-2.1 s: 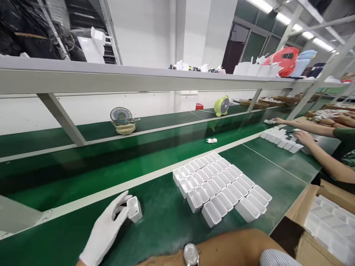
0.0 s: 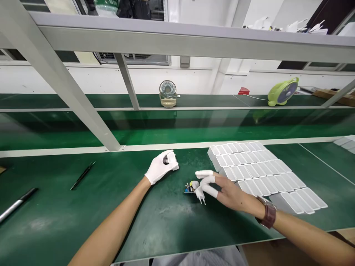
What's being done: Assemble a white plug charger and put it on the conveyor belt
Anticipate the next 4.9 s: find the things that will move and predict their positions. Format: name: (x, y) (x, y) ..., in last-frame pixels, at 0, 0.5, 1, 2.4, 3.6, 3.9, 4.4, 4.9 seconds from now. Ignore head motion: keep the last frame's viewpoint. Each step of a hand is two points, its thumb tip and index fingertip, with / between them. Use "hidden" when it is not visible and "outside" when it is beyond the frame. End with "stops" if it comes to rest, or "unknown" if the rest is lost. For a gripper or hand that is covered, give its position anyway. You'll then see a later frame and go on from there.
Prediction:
white charger casing: (173, 161) (175, 162) (174, 162) (176, 171) stops
circuit board with wired white plug cap: (195, 189) (204, 197) (223, 182) (183, 157) (181, 159) (181, 158) (184, 157) (186, 157)
left hand: (177, 163)/(173, 151) (181, 170)/(176, 152) (180, 170)/(176, 156) (179, 175)/(180, 159) stops
right hand: (206, 188)/(202, 192) (204, 209)/(200, 187) (198, 184)/(193, 166) (194, 177)/(188, 164) stops

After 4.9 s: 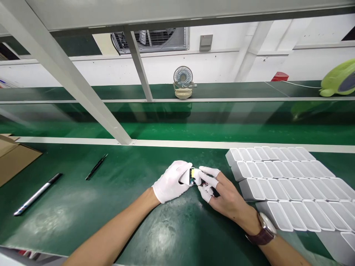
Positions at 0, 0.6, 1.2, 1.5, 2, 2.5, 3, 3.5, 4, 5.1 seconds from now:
circuit board with wired white plug cap: (197, 178) (198, 178) (200, 179) (200, 181) (197, 183) (200, 189) stops
left hand: (191, 181)/(193, 165) (191, 181)/(194, 165) (192, 181)/(194, 166) (190, 181)/(192, 167) (191, 184)/(189, 167) (192, 188)/(192, 170) (194, 191)/(193, 169) (198, 193)/(195, 174) (195, 193)/(192, 169) (197, 193)/(193, 171)
right hand: (205, 187)/(200, 174) (206, 187)/(200, 174) (205, 188)/(201, 171) (203, 197)/(206, 166) (200, 196)/(201, 166) (204, 193)/(200, 174) (205, 192)/(200, 174) (206, 191)/(200, 174) (206, 190)/(199, 174) (206, 192)/(201, 178)

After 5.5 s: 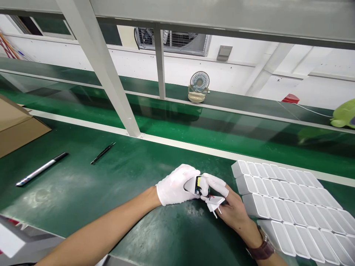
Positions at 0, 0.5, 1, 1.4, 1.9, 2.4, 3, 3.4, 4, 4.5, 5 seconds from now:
white charger casing: (192, 185) (192, 182) (196, 185) (198, 185) (200, 187) (198, 189) (196, 188) (195, 188) (192, 187) (197, 181) (193, 187)
circuit board with wired white plug cap: (207, 193) (203, 185) (193, 176) (193, 179) (194, 181) (192, 181) (191, 182) (191, 180) (188, 176) (200, 171) (190, 181)
left hand: (203, 194)/(207, 176) (196, 191)/(202, 176) (196, 187)/(199, 175) (197, 194)/(199, 182) (194, 195)/(195, 184) (191, 192)/(196, 184) (191, 193)/(198, 184) (188, 172)/(197, 168) (190, 180)/(195, 165) (176, 156)/(191, 161) (194, 180)/(196, 173)
right hand: (210, 196)/(209, 182) (208, 193)/(215, 175) (206, 196)/(201, 183) (205, 197)/(200, 187) (204, 197)/(202, 182) (204, 199)/(202, 184) (203, 200)/(198, 186) (201, 200)/(195, 186) (197, 196)/(189, 184) (206, 193)/(203, 181) (197, 195)/(195, 181)

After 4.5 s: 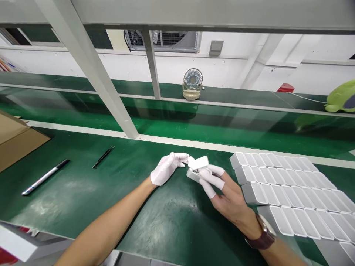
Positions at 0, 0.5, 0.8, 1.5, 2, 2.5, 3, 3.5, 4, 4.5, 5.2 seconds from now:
white charger casing: (195, 174) (192, 182) (190, 181) (198, 178) (197, 177) (195, 175) (194, 176) (194, 176) (195, 177) (194, 176) (183, 154)
circuit board with wired white plug cap: (197, 165) (191, 171) (191, 174) hidden hidden (203, 167) (202, 167) (201, 170) (196, 171) (204, 169) (199, 150)
left hand: (174, 153)/(189, 156) (192, 174)/(195, 168) (192, 170)/(195, 165) (202, 191)/(200, 166) (201, 191)/(199, 165) (199, 182)/(195, 174) (200, 185)/(196, 173) (198, 184)/(194, 175) (199, 185)/(193, 176) (199, 183)/(196, 177) (190, 157)/(185, 150)
right hand: (205, 185)/(200, 174) (197, 189)/(193, 176) (196, 188)/(191, 175) (204, 175)/(197, 174) (204, 175)/(196, 173) (201, 182)/(202, 171) (201, 185)/(201, 172) (202, 183)/(203, 171) (199, 184)/(200, 174) (200, 186)/(199, 171) (188, 217)/(182, 207)

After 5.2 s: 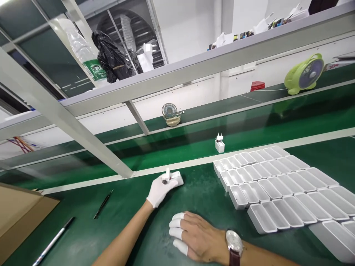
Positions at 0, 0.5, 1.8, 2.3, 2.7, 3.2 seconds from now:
white charger casing: (176, 179) (150, 156) (129, 161) (129, 161) hidden hidden
circuit board with wired white plug cap: (168, 176) (147, 154) (104, 167) stops
white charger casing: (238, 197) (238, 197) (186, 181) (179, 181) (181, 183) (179, 178)
left hand: (176, 181)/(173, 176) (153, 159)/(149, 158) (184, 184)/(184, 185) (183, 187)/(177, 172) (187, 187)/(185, 170) (218, 177)/(216, 176)
right hand: (177, 244)/(170, 234) (178, 245)/(177, 235) (180, 241)/(175, 233) (176, 242)/(180, 237) (177, 241)/(180, 235) (179, 239)/(180, 232)

